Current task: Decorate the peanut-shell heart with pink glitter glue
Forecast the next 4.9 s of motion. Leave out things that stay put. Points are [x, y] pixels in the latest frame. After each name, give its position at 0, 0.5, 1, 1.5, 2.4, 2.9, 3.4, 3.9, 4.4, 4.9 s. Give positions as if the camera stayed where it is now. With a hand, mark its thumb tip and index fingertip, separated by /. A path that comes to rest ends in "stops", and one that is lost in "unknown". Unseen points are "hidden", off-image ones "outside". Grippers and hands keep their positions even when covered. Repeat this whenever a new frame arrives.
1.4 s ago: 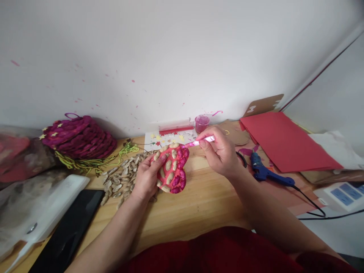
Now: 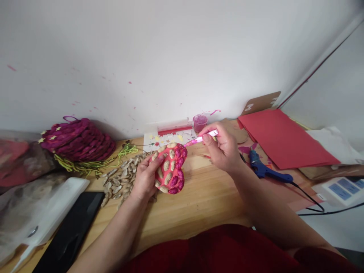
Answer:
right hand: [203, 135]/[200, 137] [203, 135]/[200, 138] [203, 135]/[200, 138] [208, 130]/[204, 135] [210, 129]/[205, 133] [213, 125]/[206, 130] [212, 125]/[206, 130] [210, 129]/[205, 134] [201, 138]/[198, 140] [202, 134]/[199, 137]

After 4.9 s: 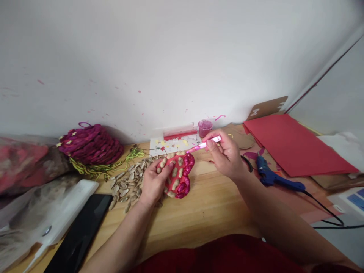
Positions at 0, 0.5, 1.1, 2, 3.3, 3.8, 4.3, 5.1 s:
red peanut-shell heart: [177, 174] [178, 172] [183, 170] [182, 168] [181, 167] [182, 168] [182, 168] [183, 172]
pink and white glue brush: [204, 145] [201, 144] [198, 148] [195, 153] [194, 156] [196, 159] [198, 156] [195, 155]
left hand: [175, 162]/[172, 162] [177, 166]/[174, 164] [181, 169]/[178, 165] [180, 170]/[179, 170] [181, 171]/[179, 174] [181, 171]/[181, 168] [181, 171]/[181, 171] [184, 169]/[181, 169]
right hand: [208, 140]/[205, 143] [205, 140]/[203, 142] [201, 146]/[199, 146] [198, 153]/[196, 152] [196, 156]/[194, 157] [196, 159]/[192, 159] [197, 157]/[193, 157] [195, 155]/[193, 156]

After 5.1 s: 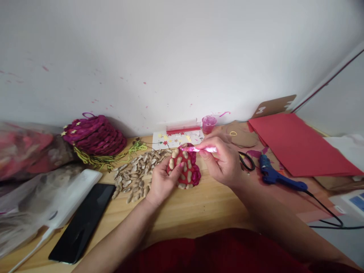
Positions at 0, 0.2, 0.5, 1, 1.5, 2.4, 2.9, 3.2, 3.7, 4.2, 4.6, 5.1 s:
pink and white glue brush: [200, 149] [197, 152] [196, 151] [199, 146] [198, 148] [199, 147] [198, 148] [199, 146] [202, 142] [196, 152] [195, 153] [195, 150]
right hand: [199, 150]/[198, 151] [197, 152]/[195, 153] [195, 151]/[194, 153] [201, 147]/[198, 148] [199, 147]/[197, 149] [201, 147]/[198, 149] [199, 147]/[196, 148] [201, 145]/[199, 146] [204, 141]/[201, 142] [194, 152]/[192, 153] stops

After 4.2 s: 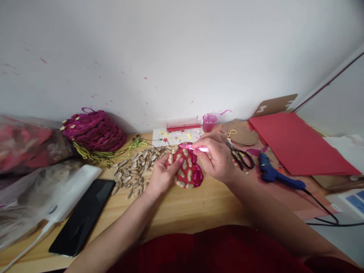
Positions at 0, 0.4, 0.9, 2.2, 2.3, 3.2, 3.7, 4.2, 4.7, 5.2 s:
pink and white glue brush: [197, 149] [196, 150] [196, 147] [198, 144] [198, 143] [196, 144] [201, 141] [200, 140] [199, 142] [199, 143]
right hand: [195, 149]/[193, 150] [194, 150]/[191, 151] [196, 149]/[192, 149] [200, 142]/[198, 143] [200, 142]/[198, 143] [199, 142]/[198, 142] [201, 139]/[200, 140] [202, 140]/[200, 141] stops

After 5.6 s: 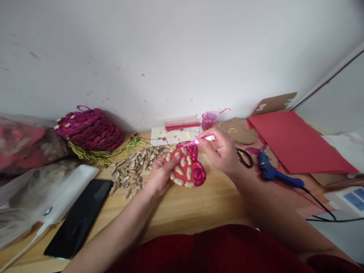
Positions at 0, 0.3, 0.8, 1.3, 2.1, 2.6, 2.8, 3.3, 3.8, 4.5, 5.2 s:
pink and white glue brush: [198, 141] [196, 141] [197, 143] [198, 141] [198, 141] [199, 139] [197, 141] [223, 113] [210, 115] [217, 124] [201, 143]
right hand: [200, 139]/[199, 140] [196, 139]/[195, 140] [197, 143]/[197, 143] [198, 142]/[196, 144] [200, 139]/[198, 141] [200, 139]/[198, 140] [201, 138]/[199, 139] [227, 107]/[225, 110] [207, 114]/[209, 117] [218, 118]/[216, 120] [202, 144]/[198, 144]

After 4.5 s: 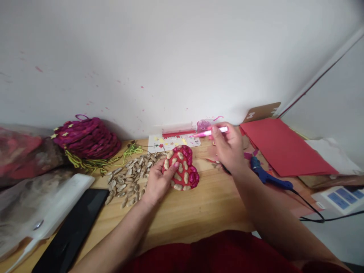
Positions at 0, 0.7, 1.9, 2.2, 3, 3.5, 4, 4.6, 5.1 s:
pink and white glue brush: [210, 132] [196, 150] [194, 154] [196, 153] [199, 148] [200, 149] stops
right hand: [212, 126]/[209, 129] [197, 150]/[193, 150] [194, 155]/[192, 154] [196, 153]/[194, 152] [201, 148]/[198, 148] stops

